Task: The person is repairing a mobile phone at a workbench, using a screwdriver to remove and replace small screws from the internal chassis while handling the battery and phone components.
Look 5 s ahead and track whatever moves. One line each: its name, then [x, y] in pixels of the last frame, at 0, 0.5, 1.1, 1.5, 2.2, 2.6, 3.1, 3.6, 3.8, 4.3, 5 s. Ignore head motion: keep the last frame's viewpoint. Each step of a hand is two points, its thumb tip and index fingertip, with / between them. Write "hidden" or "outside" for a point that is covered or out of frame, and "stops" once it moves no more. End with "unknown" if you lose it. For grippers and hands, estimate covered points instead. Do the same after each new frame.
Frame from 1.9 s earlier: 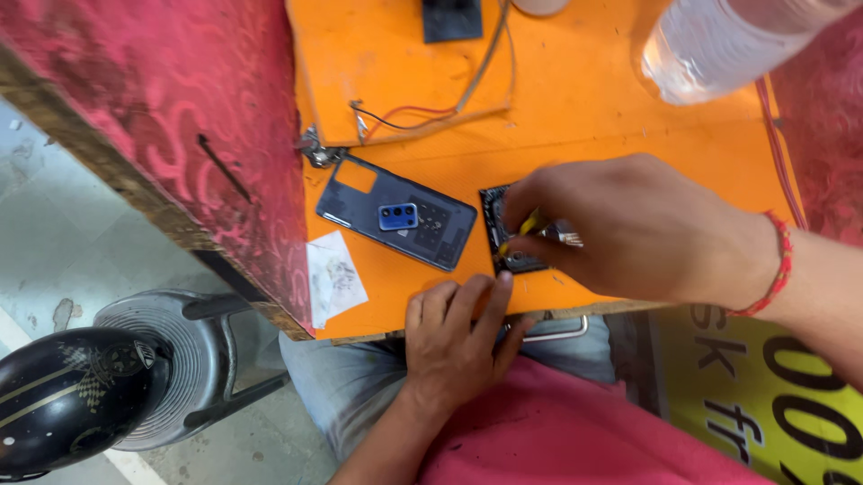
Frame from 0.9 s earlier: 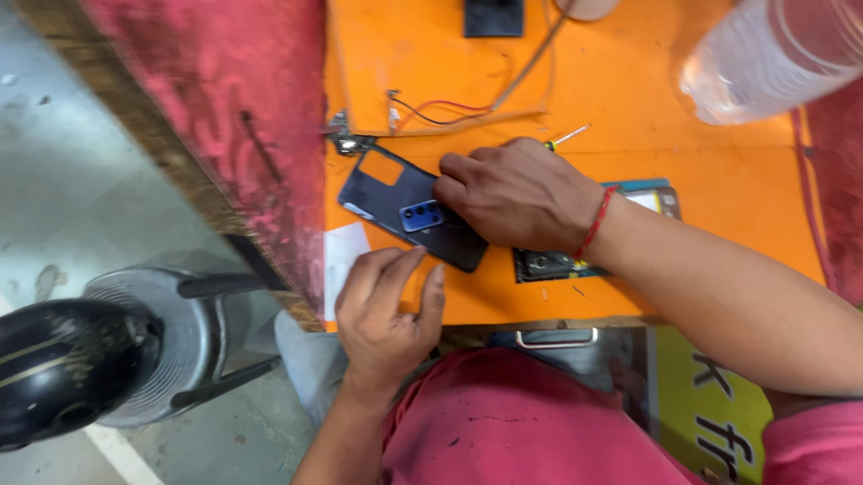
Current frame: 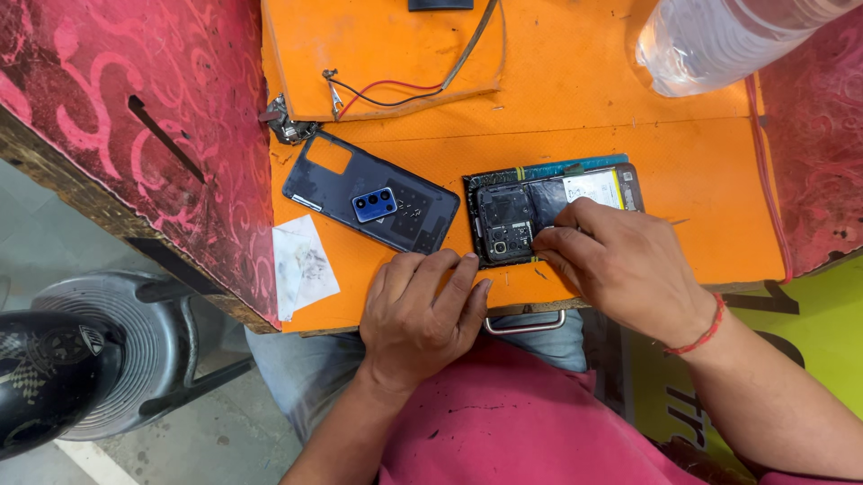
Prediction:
yellow and black screwdriver: [612, 202] [663, 251] [646, 291] [635, 317] [630, 238] [627, 235] [613, 245] [583, 230] [584, 235] hidden hidden
left hand: [481, 281]/[471, 258] [481, 287]/[470, 265] [482, 293]/[473, 269] [581, 346]/[571, 314] [506, 296]/[496, 267] [505, 296]/[495, 267] stops
right hand: [549, 260]/[542, 244] [542, 273]/[532, 252] [544, 264]/[539, 243] [690, 309]/[740, 277] [614, 236]/[699, 232] [603, 233]/[685, 226] [583, 245]/[670, 229] [545, 251]/[610, 223] [542, 255]/[585, 229] [583, 261]/[568, 234] [577, 265]/[567, 236]

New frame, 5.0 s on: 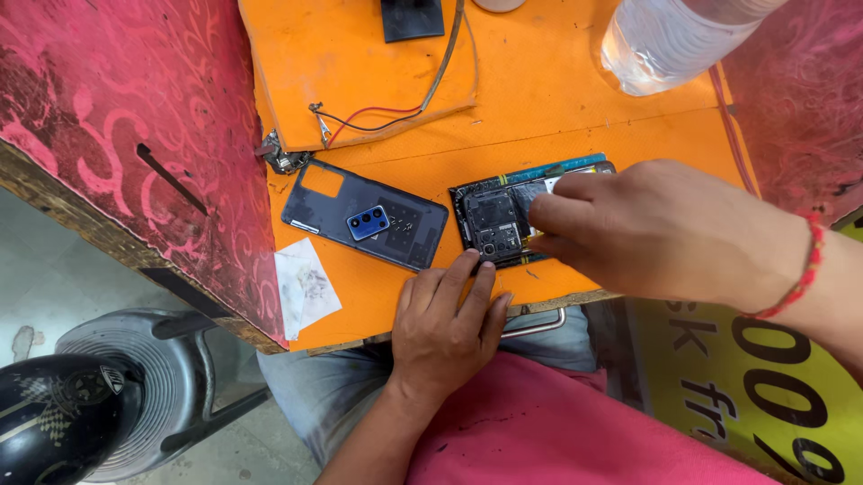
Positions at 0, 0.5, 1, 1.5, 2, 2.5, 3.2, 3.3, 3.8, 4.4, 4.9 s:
yellow and black screwdriver: hidden [536, 242] hidden hidden hidden hidden hidden hidden hidden [565, 174] [553, 139]
left hand: [504, 295]/[487, 264] [506, 298]/[490, 267] [503, 314]/[493, 289] [502, 311]/[489, 288] [501, 311]/[491, 288] [515, 304]/[495, 273] [506, 293]/[489, 264] [506, 292]/[490, 264] [512, 298]/[494, 269] [517, 257]/[503, 238] [528, 271]/[498, 233]
right hand: [571, 256]/[560, 229] [561, 255]/[560, 226] [444, 203]/[440, 192] [409, 213]/[419, 210] [416, 216]/[426, 207] [498, 185]/[497, 171] [490, 193]/[489, 177] [492, 194]/[491, 181] [500, 183]/[490, 173] [539, 200]/[604, 127] [520, 160]/[588, 120]

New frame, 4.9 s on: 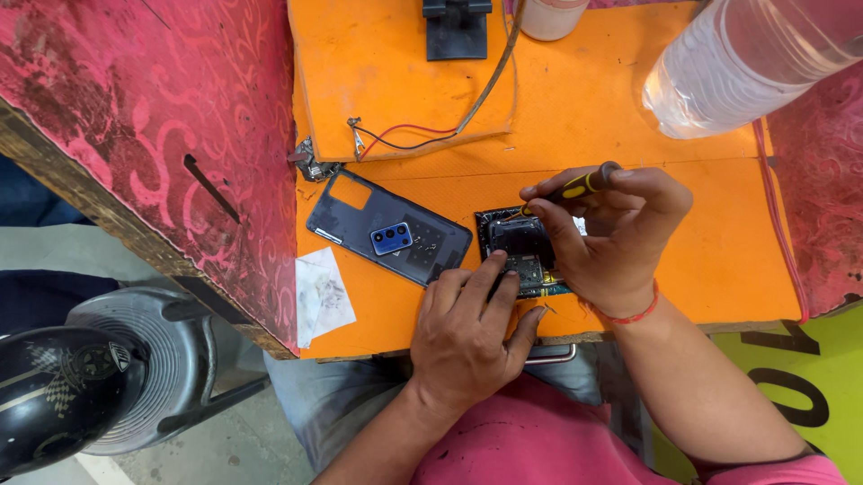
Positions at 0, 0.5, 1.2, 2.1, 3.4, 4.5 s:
yellow and black screwdriver: [573, 189] [564, 186] [530, 202] [531, 206] [541, 194] hidden
left hand: [536, 315]/[510, 273] [535, 315]/[510, 272] [533, 313]/[509, 272] [532, 319]/[509, 280] [419, 301]/[400, 285] [407, 308]/[394, 294]
right hand: [538, 204]/[611, 177] [534, 203]/[599, 174] [515, 219]/[561, 188] [519, 220]/[522, 193] [526, 212]/[525, 162] [455, 248]/[439, 246]

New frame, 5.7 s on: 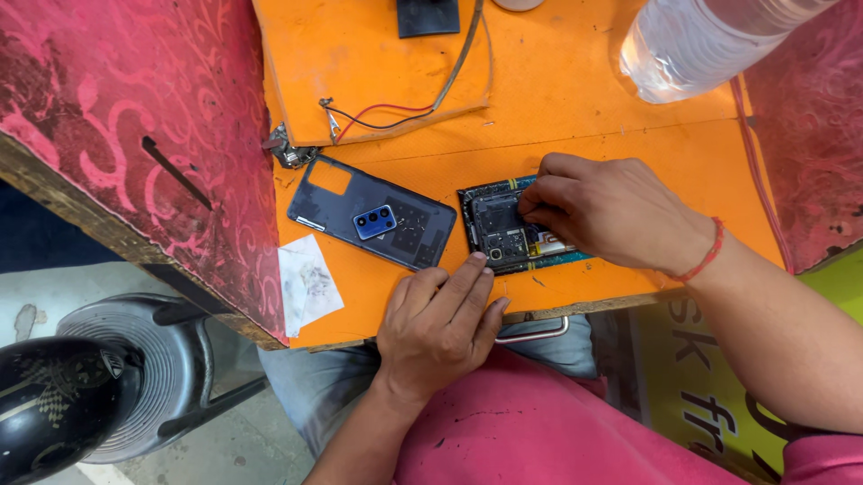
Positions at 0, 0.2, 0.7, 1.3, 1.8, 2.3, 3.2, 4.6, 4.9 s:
yellow and black screwdriver: hidden hidden hidden [590, 230] [598, 197] [593, 197] [571, 190] [565, 196] [552, 190]
left hand: [499, 298]/[484, 270] [498, 297]/[483, 271] [496, 302]/[480, 276] [547, 280]/[543, 271] [533, 280]/[514, 244] [533, 281]/[512, 244] [529, 281]/[510, 244] [420, 282]/[406, 276] [389, 267]/[380, 263]
right hand: [533, 226]/[531, 211] [532, 226]/[527, 211] [534, 234]/[517, 216] [620, 233]/[665, 177] [571, 205]/[655, 177] [567, 207]/[643, 178] [531, 212]/[567, 182] [566, 193]/[556, 146] [566, 187]/[564, 138]

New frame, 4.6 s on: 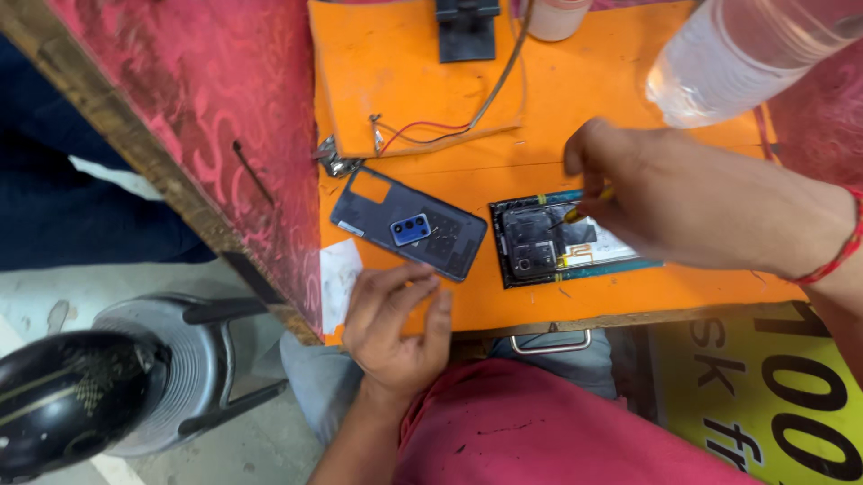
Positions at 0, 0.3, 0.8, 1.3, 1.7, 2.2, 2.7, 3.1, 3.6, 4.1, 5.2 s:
yellow and black screwdriver: [583, 209] [570, 204] [565, 205] [563, 200] hidden hidden hidden hidden hidden [600, 291] [584, 231]
left hand: [444, 288]/[430, 282] [414, 274]/[405, 270] [412, 278]/[402, 276] [412, 277]/[402, 275] [417, 284]/[404, 282] [424, 285]/[410, 282] [423, 284]/[409, 282] [426, 282]/[411, 282] [426, 284]/[412, 283] [572, 334]/[550, 310] [516, 301]/[500, 271]
right hand: [584, 206]/[574, 162] [583, 200]/[582, 155] [582, 203]/[589, 156] [572, 190]/[581, 139] [461, 241]/[459, 231] [473, 243]/[467, 230] [523, 240]/[522, 226] [521, 252]/[512, 242] [534, 255]/[507, 242] [633, 281]/[678, 249] [559, 240]/[630, 222]

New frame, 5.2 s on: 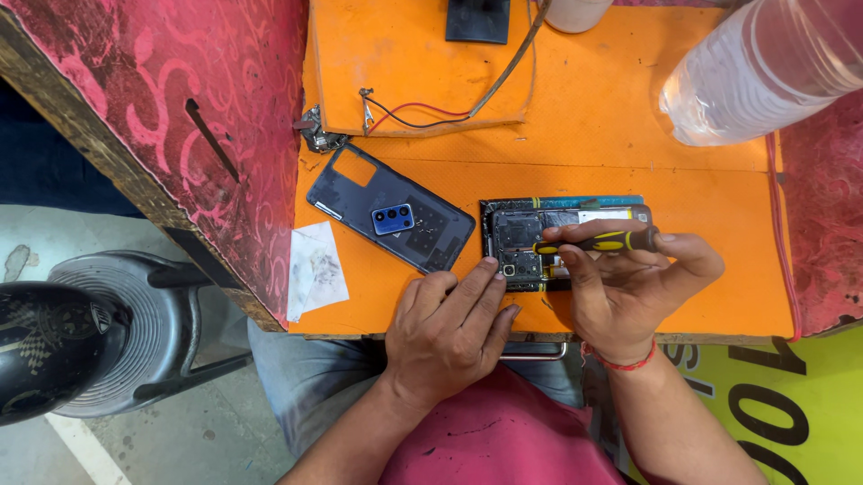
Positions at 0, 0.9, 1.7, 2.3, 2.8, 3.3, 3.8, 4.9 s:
yellow and black screwdriver: [593, 244] [593, 246] [559, 249] [551, 247] [539, 238] [532, 232] [529, 228] [562, 189]
left hand: [510, 308]/[498, 275] [510, 308]/[498, 275] [507, 307]/[496, 276] [503, 306]/[497, 275] [503, 307]/[493, 276] [505, 309]/[493, 277] [405, 269]/[384, 250] [393, 273]/[381, 266]
right hand: [565, 249]/[645, 241] [563, 248]/[643, 244] [513, 254]/[558, 233] [524, 259]/[532, 230] [532, 258]/[534, 228] [519, 254]/[527, 219] [518, 240]/[524, 208] [445, 235]/[450, 223]

